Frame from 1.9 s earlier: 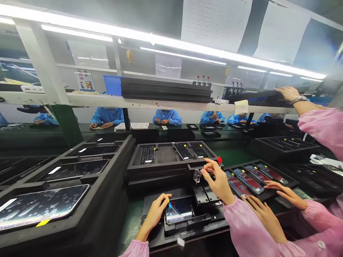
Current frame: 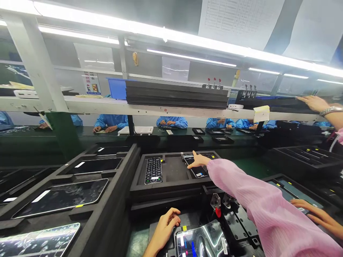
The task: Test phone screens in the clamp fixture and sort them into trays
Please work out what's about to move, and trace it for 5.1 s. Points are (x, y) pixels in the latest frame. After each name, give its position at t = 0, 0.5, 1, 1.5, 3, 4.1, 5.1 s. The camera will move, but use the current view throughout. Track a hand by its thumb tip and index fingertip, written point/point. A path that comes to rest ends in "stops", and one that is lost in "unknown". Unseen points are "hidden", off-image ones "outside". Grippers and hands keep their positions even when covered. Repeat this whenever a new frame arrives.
smartphone with yellow tab: (203, 243) (203, 243) (203, 245) (201, 244) (214, 239) (209, 238) (209, 238)
red-handled toggle clamp lever: (218, 212) (218, 212) (218, 212) (217, 210) (223, 187) stops
red-handled toggle clamp lever: hidden hidden hidden (238, 188) (244, 195) (230, 209) (230, 209)
left hand: (178, 216)/(181, 216) (179, 217)/(182, 216) outside/(181, 225) outside/(181, 229) outside/(195, 229) (180, 219)/(180, 214) (180, 220)/(180, 213)
right hand: (188, 168)/(194, 152) (188, 162)/(198, 148) (228, 198)/(224, 195) (288, 245)/(275, 229) (243, 201)/(243, 191) (194, 159)/(194, 157) (192, 152)/(189, 151)

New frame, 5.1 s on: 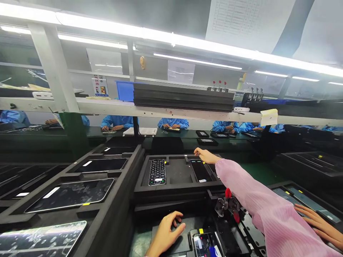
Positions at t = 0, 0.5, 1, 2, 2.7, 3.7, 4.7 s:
smartphone with yellow tab: (211, 246) (211, 246) (218, 246) (232, 249) stops
red-handled toggle clamp lever: (236, 216) (240, 218) (237, 216) (250, 202) stops
red-handled toggle clamp lever: (254, 190) (254, 190) (254, 190) (270, 212) (252, 217) (255, 218) (258, 219)
left hand: (184, 225)/(184, 218) outside/(192, 222) outside/(199, 232) outside/(217, 239) outside/(214, 231) outside/(213, 231) outside/(213, 231)
right hand: (196, 154)/(194, 154) (243, 210)/(240, 209) (235, 216)/(242, 216) (284, 221)/(269, 207) (260, 222)/(251, 218) (257, 227)/(249, 226) (256, 224)/(249, 221)

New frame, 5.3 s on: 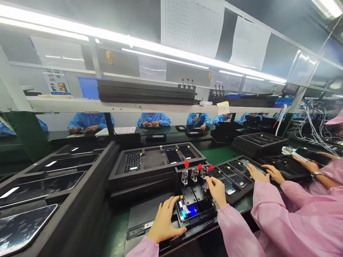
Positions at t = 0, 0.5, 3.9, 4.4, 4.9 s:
smartphone with yellow tab: (196, 208) (147, 225) (154, 159) stops
smartphone with yellow tab: (173, 156) (173, 156) (143, 223) (142, 226) (146, 227)
black sliding phone holder: (199, 220) (148, 243) stops
left hand: (182, 230)/(179, 197) (128, 237)/(122, 213) (111, 238)/(115, 227) (126, 216)/(130, 210) (136, 210)/(137, 215)
right hand: (207, 177)/(210, 187) (162, 235)/(161, 230) (145, 240)/(131, 209) unknown

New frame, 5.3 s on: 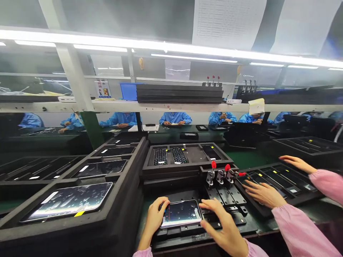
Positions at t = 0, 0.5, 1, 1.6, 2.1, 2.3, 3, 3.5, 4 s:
smartphone with yellow tab: (182, 213) (199, 212) stops
red-handled toggle clamp lever: (214, 165) (214, 165) (217, 188) (213, 186) stops
black sliding phone holder: (182, 230) (202, 228) stops
left hand: (169, 201)/(172, 204) (183, 199)/(185, 206) (183, 199)/(186, 203) (182, 201)/(183, 194) (184, 202)/(185, 196) (184, 201)/(185, 196) (184, 202)/(185, 196) (182, 214)/(185, 196) (182, 203)/(184, 194)
right hand: (204, 224)/(201, 205) (224, 183)/(223, 173) (220, 192)/(216, 184) (218, 191)/(217, 189) (214, 182)/(214, 178) (211, 183)/(213, 183) (208, 185)/(215, 191) stops

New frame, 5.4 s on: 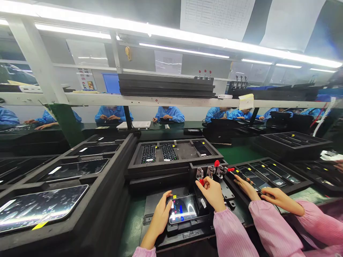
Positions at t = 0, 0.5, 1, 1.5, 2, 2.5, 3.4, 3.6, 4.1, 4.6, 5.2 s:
smartphone with yellow tab: (186, 208) (186, 209) (187, 209) (186, 208) (186, 208) (186, 209) (187, 208) (187, 207) (200, 207) stops
red-handled toggle clamp lever: (202, 182) (202, 182) (202, 182) (202, 182) (202, 182) (202, 182) (202, 182) (207, 176) (203, 162) stops
red-handled toggle clamp lever: (217, 163) (217, 163) (217, 163) (217, 163) (217, 163) (217, 163) (217, 163) (217, 163) (217, 163) (212, 181) (212, 180)
black sliding phone holder: (189, 225) (189, 225) (189, 225) (189, 225) (189, 225) (189, 225) (189, 225) (189, 225) (204, 222) stops
right hand: (255, 185)/(258, 194) (197, 182)/(203, 187) (197, 181)/(204, 188) (197, 182)/(204, 188) (197, 182)/(204, 188) (197, 182)/(204, 188) (229, 176)/(225, 174) (224, 177)/(222, 173) (215, 162)/(216, 156) (215, 189)/(213, 188) (207, 178)/(216, 185)

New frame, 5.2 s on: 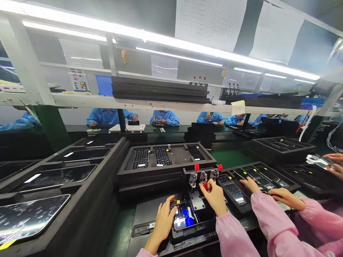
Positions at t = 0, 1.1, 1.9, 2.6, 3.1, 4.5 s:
smartphone with yellow tab: (191, 213) (192, 214) (192, 214) (205, 213) (204, 214) (199, 215)
red-handled toggle clamp lever: (205, 186) (206, 186) (206, 186) (211, 174) stops
red-handled toggle clamp lever: (220, 168) (220, 168) (220, 168) (229, 173) (216, 183) (216, 185)
black sliding phone holder: (195, 229) (195, 229) (195, 229) (208, 227) (206, 227) hidden
left hand: (174, 206)/(176, 198) (174, 208)/(176, 198) (174, 208)/(176, 198) (185, 207)/(186, 194) stops
right hand: (201, 184)/(210, 191) (250, 182)/(252, 195) (201, 185)/(209, 192) (222, 167)/(223, 164) (218, 196)/(216, 186) (192, 151)/(194, 149)

